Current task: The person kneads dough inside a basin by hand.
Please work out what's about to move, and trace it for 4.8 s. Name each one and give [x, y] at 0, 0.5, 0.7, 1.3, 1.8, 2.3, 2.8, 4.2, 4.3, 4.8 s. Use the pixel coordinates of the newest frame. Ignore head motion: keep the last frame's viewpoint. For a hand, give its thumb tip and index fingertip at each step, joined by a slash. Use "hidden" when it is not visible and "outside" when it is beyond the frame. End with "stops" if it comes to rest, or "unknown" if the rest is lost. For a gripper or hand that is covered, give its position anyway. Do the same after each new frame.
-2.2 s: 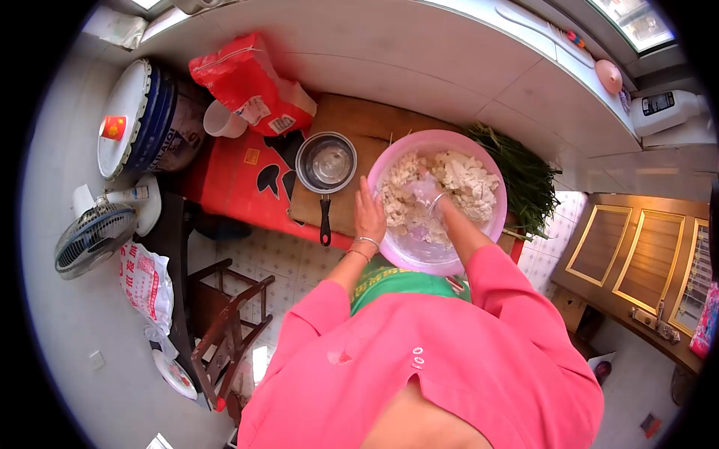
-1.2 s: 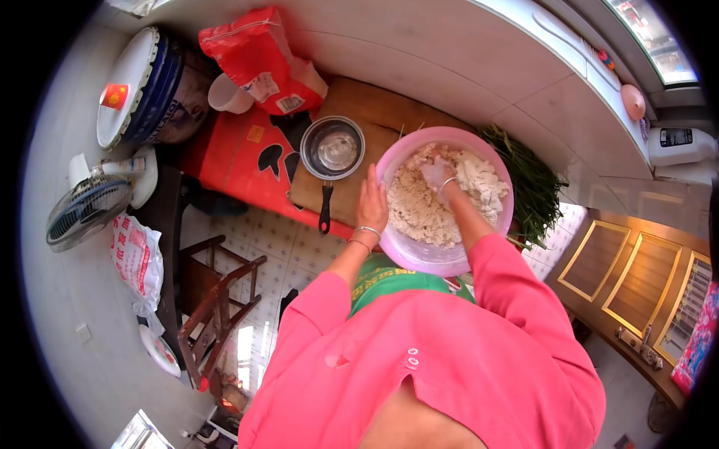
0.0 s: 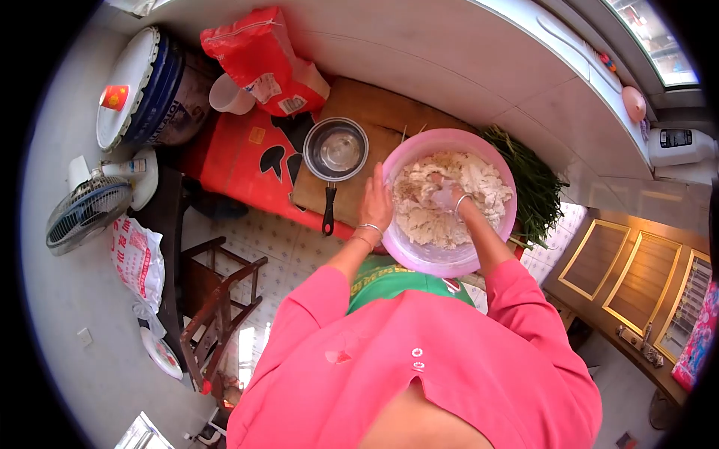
pink plastic basin: [447, 202] [448, 201] [449, 200] [455, 185] [453, 182] [453, 197] [453, 194] [453, 195] [455, 194] [458, 180]
shaggy white dough: [447, 199] [453, 197] [452, 199] [453, 197] [441, 210] [450, 192] [450, 191] [449, 190] [447, 190] [444, 179]
left hand: [388, 189]/[378, 165] [389, 186]/[379, 164] [388, 184]/[379, 161] [393, 179]/[382, 157] [393, 179]/[382, 157] [391, 184]/[381, 159] [391, 181]/[381, 157] [391, 179]/[382, 154] stops
right hand: [426, 196]/[428, 176] [415, 236]/[410, 223] [448, 244]/[443, 230] [470, 223]/[476, 210] [442, 232]/[442, 230] [441, 217]/[439, 205] [476, 202]/[480, 188] [493, 185]/[495, 180] [495, 184]/[496, 180] [471, 152]/[465, 152]

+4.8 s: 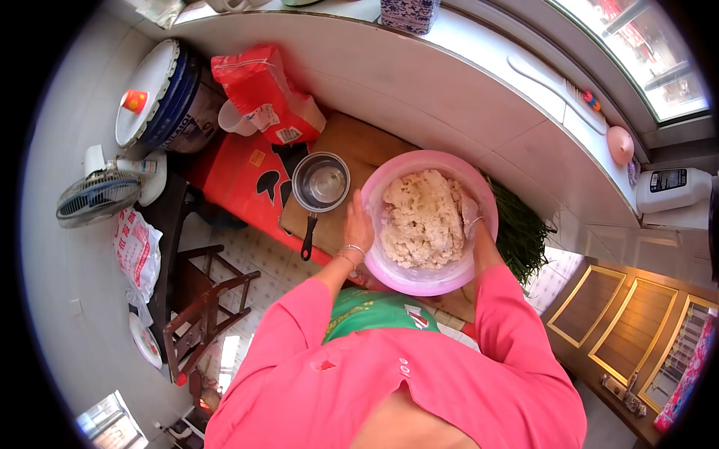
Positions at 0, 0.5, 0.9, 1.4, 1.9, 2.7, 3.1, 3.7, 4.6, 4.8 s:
pink plastic basin: [428, 222] [413, 251] [407, 251] [411, 235] [408, 249] [410, 240] [410, 246] [408, 244] [416, 226] [414, 231]
shaggy white dough: [422, 219] [402, 249] [401, 248] [407, 237] [406, 245] [405, 243] [404, 248] [398, 259] [407, 238] [405, 241]
left hand: [367, 213]/[356, 189] [359, 250]/[343, 233] [362, 216]/[356, 201] [362, 211]/[357, 199] [360, 215]/[354, 201] [357, 209]/[353, 200] stops
right hand: [451, 194]/[447, 194] [402, 241]/[413, 221] [395, 261]/[403, 247] [388, 249]/[391, 242] [392, 244]/[393, 235] [417, 205]/[419, 201] [403, 219]/[406, 213] [385, 272]/[388, 260] [387, 225]/[390, 213] [386, 218]/[391, 209]

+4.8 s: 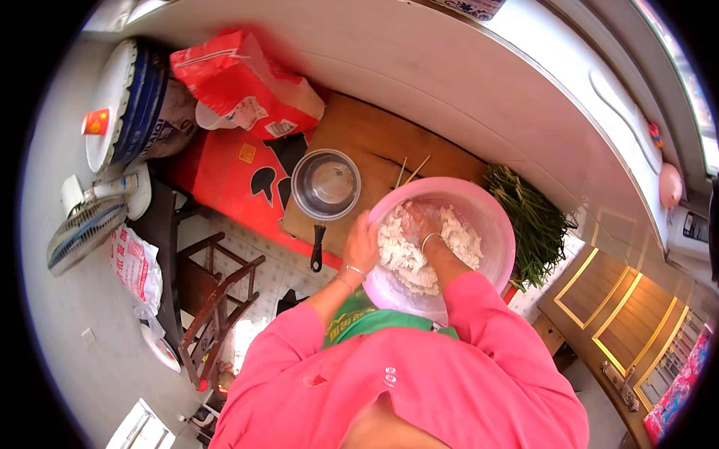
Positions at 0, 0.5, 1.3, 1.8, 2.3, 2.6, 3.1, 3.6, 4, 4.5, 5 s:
pink plastic basin: [438, 248] [436, 269] [442, 253] [442, 254] [440, 263] [444, 261] [435, 266] [442, 257] [444, 249] [440, 260] [429, 268]
shaggy white dough: [425, 247] [423, 272] [431, 260] [433, 251] [434, 254] [434, 244] [422, 276] [433, 259] [433, 251] [429, 249] [424, 277]
left hand: [374, 224]/[368, 210] [381, 230]/[375, 219] [382, 226]/[376, 214] [381, 225]/[373, 212] [384, 229]/[375, 216] [381, 230]/[374, 220] [372, 264]/[365, 253] [389, 226]/[377, 213] [390, 224]/[378, 210] [379, 232]/[370, 219] [369, 242]/[360, 225]
right hand: [403, 223]/[407, 209] [417, 264]/[419, 235] [409, 278]/[410, 265] [410, 249]/[410, 238] [470, 238]/[470, 224] [468, 216]/[468, 210] [422, 267]/[435, 256] [409, 267]/[416, 248] [413, 233]/[418, 222] [410, 214]/[415, 206] [405, 279]/[409, 267]

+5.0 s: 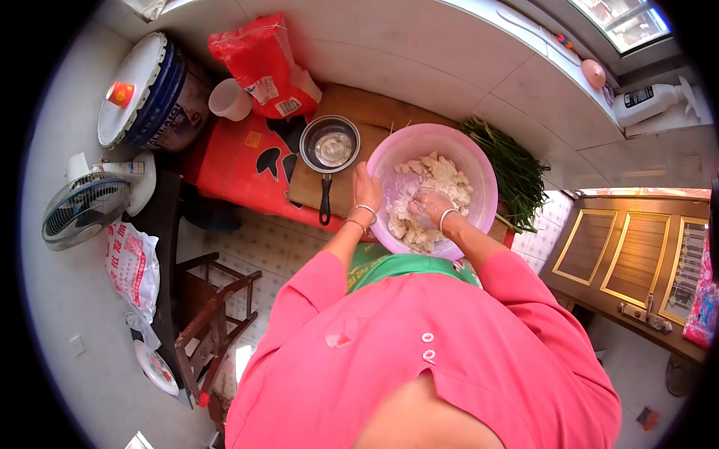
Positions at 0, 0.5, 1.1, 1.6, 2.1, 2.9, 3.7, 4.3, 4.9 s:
pink plastic basin: [430, 192] [432, 180] [433, 176] [432, 189] [431, 188] [432, 182] [429, 175] [431, 178] [430, 181]
shaggy white dough: [427, 205] [431, 193] [429, 192] [426, 196] [425, 197] [424, 191] [422, 181] [422, 186] [422, 189]
left hand: [374, 177]/[365, 164] [379, 164]/[370, 157] [379, 162]/[369, 156] [375, 174]/[365, 166] stops
right hand: [411, 209]/[411, 201] [418, 217]/[416, 203] [404, 193]/[404, 184] [404, 177]/[403, 172] [457, 182]/[455, 174] [428, 151]/[426, 151] [410, 196]/[409, 189] [401, 170]/[405, 165] [439, 151]/[437, 145]

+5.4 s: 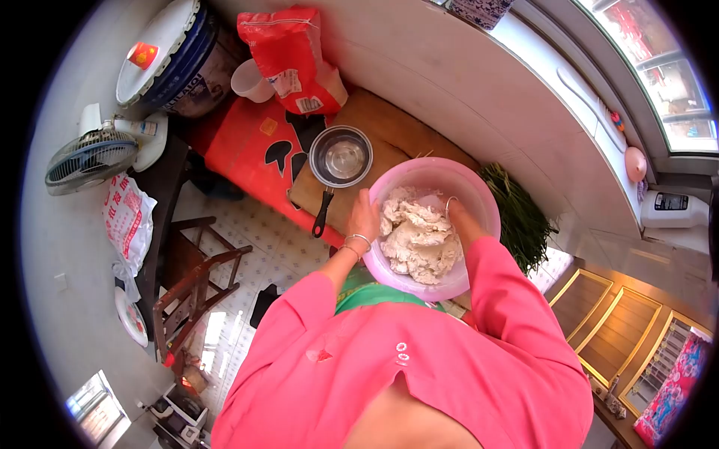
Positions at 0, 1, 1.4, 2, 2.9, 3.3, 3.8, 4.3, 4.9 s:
left hand: [377, 202]/[367, 192] [378, 199]/[369, 190] [379, 199]/[370, 190] [378, 204]/[369, 195] [381, 202]/[372, 194] [380, 201]/[371, 191] [373, 223]/[364, 214] [378, 207]/[367, 195] [370, 218]/[359, 209]
right hand: [430, 198]/[431, 195] [409, 235]/[411, 219] [409, 211]/[411, 200] [417, 209]/[419, 200] [423, 260]/[424, 262] [422, 249]/[420, 248] [435, 254]/[434, 242] [463, 202]/[467, 201] [431, 207]/[433, 207]

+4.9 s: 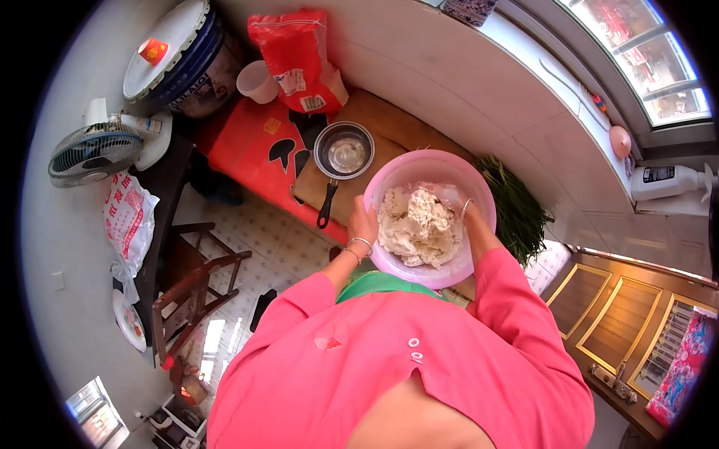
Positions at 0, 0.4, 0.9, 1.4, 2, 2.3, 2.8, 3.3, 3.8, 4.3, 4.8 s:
pink plastic basin: [429, 219] [426, 219] [431, 205] [432, 199] [429, 216] [428, 218] [432, 209] [434, 201] [435, 202] [433, 217] [430, 217]
shaggy white dough: [419, 226] [411, 226] [421, 214] [421, 208] [419, 222] [416, 229] [421, 222] [424, 214] [425, 209] [420, 229] [420, 237]
left hand: [375, 205]/[364, 197] [379, 187]/[370, 170] [385, 185]/[375, 171] [386, 184]/[375, 171] [380, 185]/[374, 174] [379, 187]/[373, 178] [382, 184]/[374, 172] [384, 183]/[375, 171] [384, 185]/[374, 170] [380, 185]/[375, 175] [380, 186]/[377, 176]
right hand: [432, 193]/[434, 195] [418, 241]/[421, 223] [407, 232]/[408, 213] [403, 198]/[406, 186] [408, 187]/[418, 173] [412, 213]/[427, 216] [403, 238]/[415, 218] [403, 216]/[409, 199] [404, 193]/[408, 182] [413, 209]/[416, 195] [420, 255]/[419, 247]

